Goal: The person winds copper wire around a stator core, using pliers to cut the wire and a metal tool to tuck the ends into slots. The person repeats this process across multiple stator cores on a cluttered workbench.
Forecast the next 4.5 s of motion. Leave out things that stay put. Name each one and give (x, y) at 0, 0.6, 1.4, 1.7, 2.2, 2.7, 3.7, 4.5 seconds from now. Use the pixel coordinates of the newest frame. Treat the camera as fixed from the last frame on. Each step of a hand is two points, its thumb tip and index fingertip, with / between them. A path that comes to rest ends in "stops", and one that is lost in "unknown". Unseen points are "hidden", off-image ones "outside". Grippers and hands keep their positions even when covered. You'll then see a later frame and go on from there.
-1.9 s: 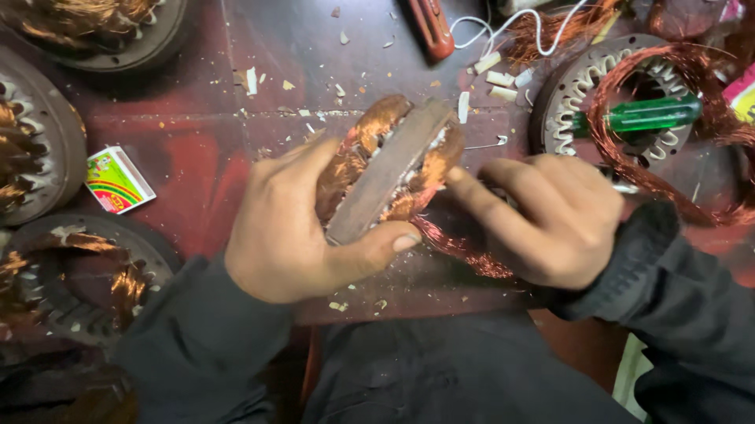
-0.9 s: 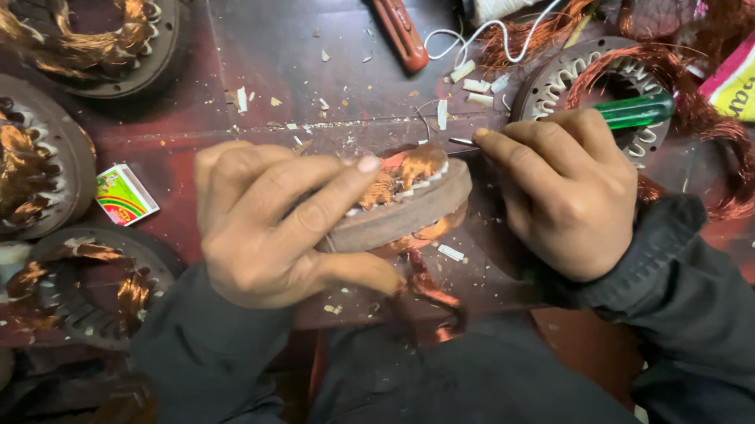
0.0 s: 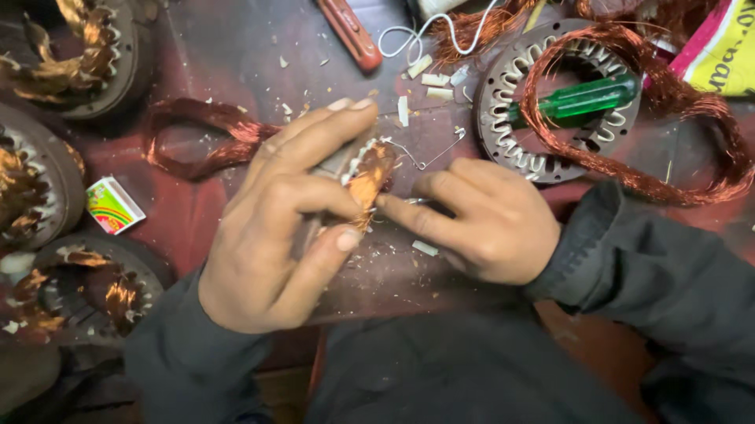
stator core with copper windings: (352, 179) (360, 179) (367, 201) (391, 205) (346, 196) (349, 202) (343, 194) (348, 191)
loose reddish copper wire coil: (206, 138) (217, 141) (238, 155) (214, 150) (220, 160) (217, 162) (222, 169) (223, 160)
left hand: (365, 227)/(357, 193) (368, 206)/(380, 180) (365, 214)/(343, 164) (407, 248)/(362, 193) (375, 286)/(324, 189) (378, 290)/(315, 207) (377, 282)/(325, 208) (378, 283)/(320, 202)
right hand: (429, 222)/(382, 196) (405, 227)/(402, 204) (443, 236)/(435, 216) (411, 233)/(404, 213) (380, 223)/(392, 185) (416, 212)/(408, 189) (408, 229)/(387, 195) (407, 230)/(394, 203)

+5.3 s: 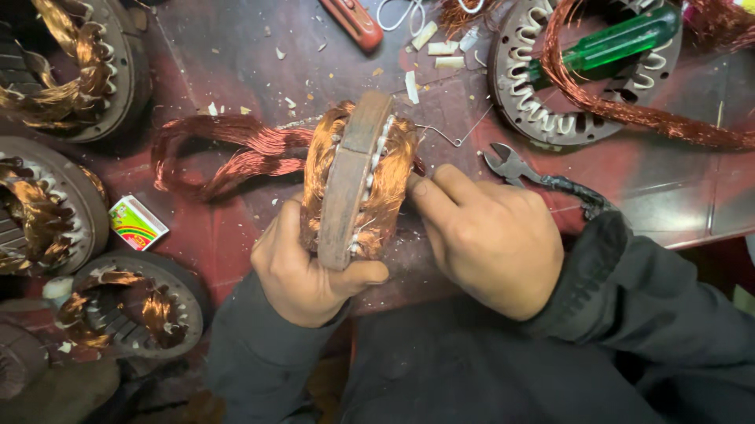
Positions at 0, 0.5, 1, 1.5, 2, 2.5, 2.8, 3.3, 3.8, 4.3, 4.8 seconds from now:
stator core with copper windings: (356, 179) (358, 171) (350, 171) (358, 175) (358, 183) (359, 175) (365, 178) (368, 175) (359, 182) (361, 170) (363, 152)
loose reddish copper wire coil: (230, 153) (234, 126) (240, 129) (241, 146) (223, 148) (231, 144) (228, 153) (238, 157) (220, 136) (225, 118) (217, 109)
left hand: (390, 272)/(327, 196) (361, 261)/(288, 182) (345, 251)/(292, 186) (358, 260)/(304, 190) (361, 265)/(298, 197) (365, 257)/(304, 189) (369, 260)/(313, 191) (377, 259)/(313, 188) (365, 261)/(303, 190) (370, 219)/(314, 165) (378, 189)/(324, 136)
right hand: (425, 215)/(418, 193) (432, 221)/(420, 194) (431, 218)/(410, 183) (429, 224)/(416, 195) (422, 222)/(416, 203) (418, 218)/(414, 200) (420, 219)/(417, 205) (409, 229)/(416, 217) (434, 228)/(415, 193) (439, 246)/(424, 210) (416, 205)/(423, 187)

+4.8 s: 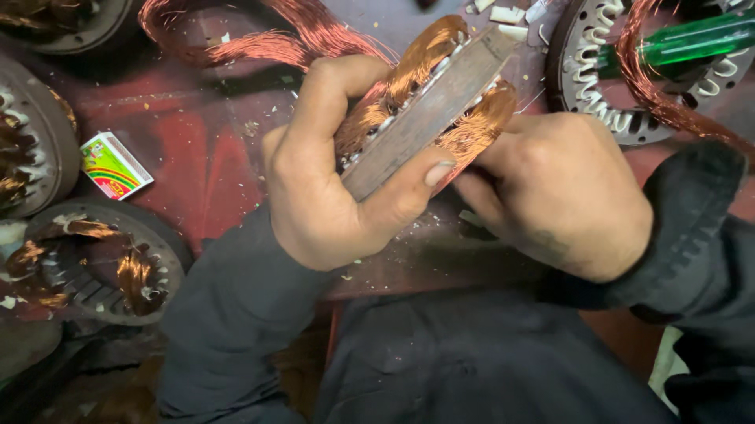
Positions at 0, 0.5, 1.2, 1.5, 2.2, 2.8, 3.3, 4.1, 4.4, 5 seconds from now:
stator core with copper windings: (427, 112) (426, 119) (442, 138) (439, 139) (427, 127) (376, 121) (395, 115) (396, 155) stops
loose reddish copper wire coil: (260, 29) (276, 43) (289, 40) (284, 45) (269, 17) outside outside (239, 16) stops
thin metal rod tool: hidden hidden hidden hidden (430, 233) (482, 220) stops
bent open safety pin: (501, 122) (501, 122) (501, 122) (501, 122) (501, 122) (501, 122) (496, 143) hidden hidden hidden
left hand: (438, 159)/(382, 87) (434, 170)/(373, 90) (444, 185)/(384, 112) (445, 185)/(384, 115) (422, 178)/(354, 96) (367, 209)/(281, 106) (369, 223)/(304, 105) (396, 279)/(261, 231) (502, 314)/(517, 310) (492, 321)/(483, 309)
right hand: (454, 184)/(464, 165) (457, 194)/(466, 176) (465, 202)/(459, 183) (447, 202)/(461, 189) (484, 272)/(445, 228) (518, 183)/(488, 123) (515, 142)/(516, 106) (605, 234)/(612, 195) (571, 342)/(576, 331) (520, 312)/(510, 297)

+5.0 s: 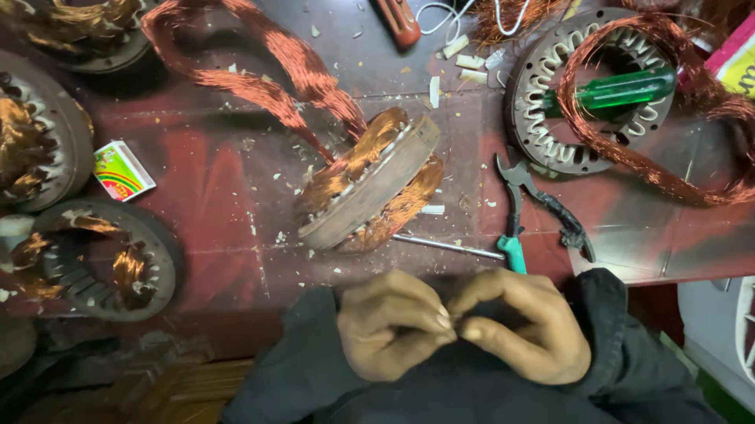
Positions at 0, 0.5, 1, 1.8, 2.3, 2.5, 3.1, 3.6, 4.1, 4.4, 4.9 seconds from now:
cutting pliers with teal and black handles: (530, 198) (530, 198) (530, 198) (530, 198) (530, 198) (523, 217) (513, 295) (502, 302) (498, 306) (497, 312) (499, 281)
bent open safety pin: hidden hidden (446, 302) (438, 307) (423, 338) (435, 330) (431, 349) (427, 360) (422, 363) (424, 364) (447, 337)
left hand: (450, 337)/(440, 325) (431, 336)/(411, 331) (441, 313)/(422, 311) (446, 314)/(440, 300) (434, 295)/(438, 278) (432, 285)/(444, 263) (435, 296)/(450, 279) (430, 306)/(441, 289) (430, 312)/(439, 295) (429, 308)/(439, 292) (433, 286)/(445, 264)
right hand: (473, 329)/(466, 316) (450, 325)/(455, 326) (463, 315)/(458, 307) (470, 307)/(464, 302) (511, 249)/(557, 228) (512, 247)/(544, 231) (545, 308)/(527, 278) (542, 314)/(516, 278) (532, 309)/(523, 285) (498, 312)/(536, 274) (531, 278)/(518, 233)

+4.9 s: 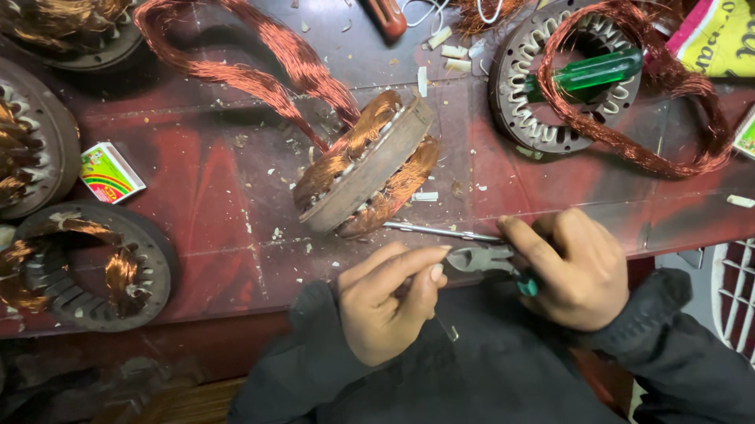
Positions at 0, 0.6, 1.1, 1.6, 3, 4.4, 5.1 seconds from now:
stator core with copper windings: (367, 164) (367, 164) (367, 164) (367, 164) (346, 161) (361, 173) (365, 175)
loose reddish copper wire coil: (244, 59) (244, 59) (244, 59) (244, 59) (240, 65) (262, 81) (260, 81)
cutting pliers with teal and black handles: (493, 260) (495, 253) (536, 241) (531, 194) (523, 202) stops
bent open safety pin: (444, 323) (442, 314) (440, 307) (448, 284) hidden hidden hidden
left hand: (429, 270)/(440, 248) (437, 258)/(443, 237) (443, 261)/(456, 243) (452, 282)/(456, 276) (325, 212)/(284, 109) (358, 219)/(312, 139) (377, 213)/(317, 146)
right hand: (521, 263)/(507, 217) (552, 225)/(519, 209) (554, 257)/(553, 192) (535, 242)/(554, 169) (377, 194)/(379, 185) (369, 209)/(373, 197) (375, 236)/(383, 223)

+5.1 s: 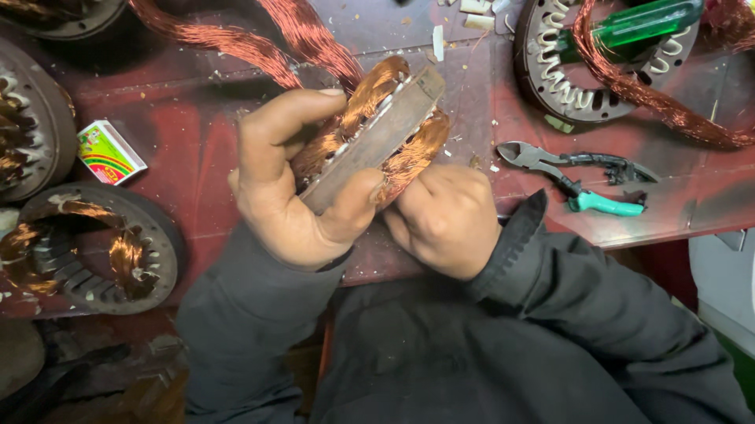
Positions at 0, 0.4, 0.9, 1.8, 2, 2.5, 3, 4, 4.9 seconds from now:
loose reddish copper wire coil: (250, 33) (251, 36) (254, 45) (271, 52) (274, 52) (276, 54) (280, 57) (291, 52) (299, 60)
left hand: (386, 180)/(318, 107) (389, 181)/(320, 114) (388, 187)/(319, 117) (381, 181)/(312, 113) (384, 178)/(313, 113) (386, 182)/(315, 118) (388, 189)/(317, 126) (381, 185)/(312, 123) (383, 186)/(316, 128)
right hand: (389, 210)/(397, 196) (388, 209)/(397, 198) (392, 199)/(401, 190) (387, 194)/(396, 183) (390, 206)/(396, 192) (392, 209)/(403, 199) (395, 210)/(409, 206) (386, 197)/(397, 184) (384, 200)/(393, 186)

